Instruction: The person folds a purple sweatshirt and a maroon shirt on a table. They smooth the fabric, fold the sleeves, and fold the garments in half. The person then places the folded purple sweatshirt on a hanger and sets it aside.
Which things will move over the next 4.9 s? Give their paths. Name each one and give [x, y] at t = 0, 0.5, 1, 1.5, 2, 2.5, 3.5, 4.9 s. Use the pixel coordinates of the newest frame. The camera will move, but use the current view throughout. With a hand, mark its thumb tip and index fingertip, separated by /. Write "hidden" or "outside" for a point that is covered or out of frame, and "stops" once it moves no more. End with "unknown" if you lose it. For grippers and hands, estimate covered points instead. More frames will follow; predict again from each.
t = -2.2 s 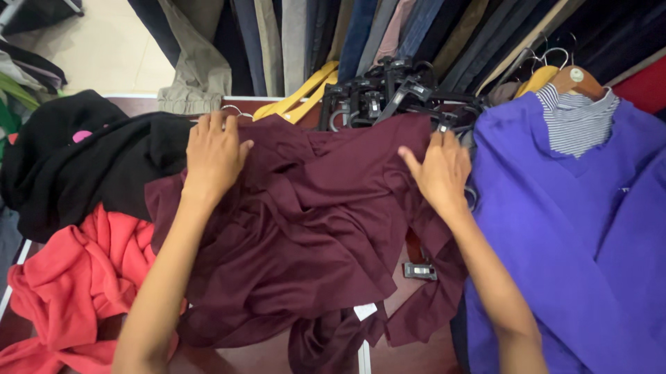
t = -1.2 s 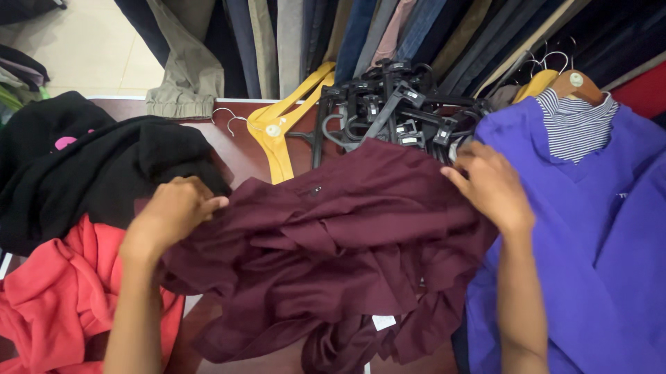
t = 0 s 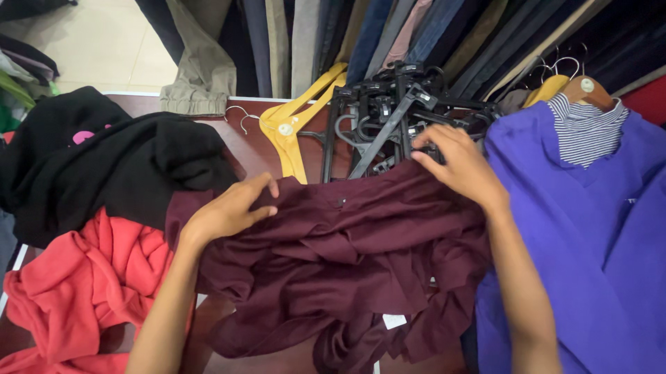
maroon shirt: [335, 262] [344, 262] [344, 259] [347, 258] [340, 256] [341, 258] [325, 184] [325, 219]
light wooden hanger with a round sticker: [285, 130] [285, 130] [278, 126] [255, 98] [312, 68] [441, 143] [483, 35] [446, 187]
left hand: [274, 211]/[271, 190] [275, 242]/[292, 207] [273, 246]/[291, 214] [273, 249]/[290, 223] [268, 251]/[286, 222] [252, 239]/[262, 202] [196, 83]/[184, 54] [252, 252]/[237, 212]
right hand: [413, 159]/[420, 148] [312, 112]/[305, 109] [302, 115]/[300, 111] [292, 91]/[285, 80] [354, 86]/[364, 70] [437, 172]/[468, 164] [473, 74]/[502, 51] [438, 220]/[442, 208]

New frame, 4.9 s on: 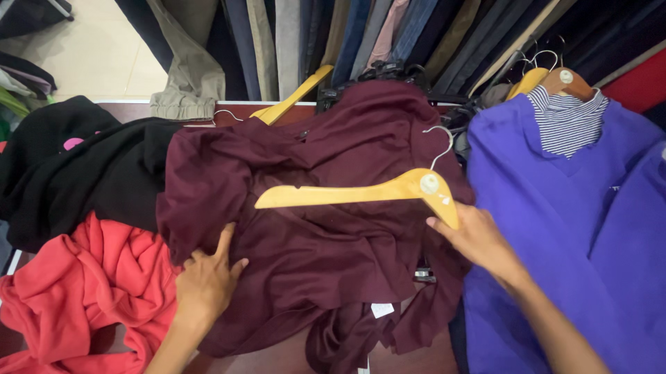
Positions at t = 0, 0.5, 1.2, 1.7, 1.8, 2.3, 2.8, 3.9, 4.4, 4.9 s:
maroon shirt: [317, 223] [317, 223] [320, 212] [316, 207] [317, 207] [322, 194] [319, 186] [326, 189] stops
light wooden hanger with a round sticker: [429, 185] [405, 204] [407, 198] [397, 204] [403, 198] [469, 114] [450, 105] [430, 164] [422, 163] [470, 115]
left hand: [246, 261]/[230, 222] [248, 266]/[246, 235] [222, 249]/[195, 191] [227, 235]/[198, 182] [225, 234]/[197, 181] [215, 216]/[178, 160] [241, 212]/[217, 176] [256, 192]/[251, 182] [271, 220]/[264, 195] [273, 255]/[271, 236]
right hand: [428, 219]/[433, 206] [417, 237]/[417, 218] [419, 228]/[419, 210] [420, 226]/[420, 214] [426, 221]/[425, 211] [479, 145]/[488, 133] [449, 139]/[456, 125] [422, 206]/[435, 176] [425, 198]/[434, 178] [468, 156]/[477, 134]

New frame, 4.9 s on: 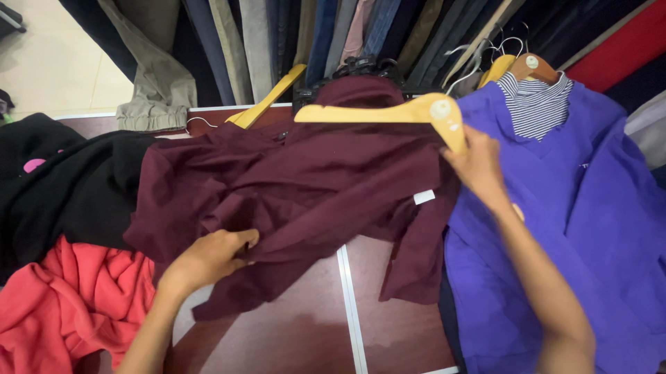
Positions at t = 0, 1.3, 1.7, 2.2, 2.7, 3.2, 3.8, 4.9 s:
light wooden hanger with a round sticker: [440, 110] [344, 215] [329, 237] [344, 221] [359, 213] [350, 211] [344, 214] [337, 215]
left hand: [254, 264]/[251, 245] [279, 191]/[271, 190] [256, 184]/[250, 183] [304, 238]/[300, 229] [339, 321]/[332, 313] [338, 253]/[327, 200] [327, 243]/[333, 209] [325, 241]/[324, 201]
right hand: [442, 150]/[449, 128] [372, 235]/[370, 207] [362, 250]/[356, 227] [374, 227]/[366, 197] [392, 220]/[383, 191] [387, 233]/[385, 200] [370, 230]/[381, 199] [364, 230]/[374, 189]

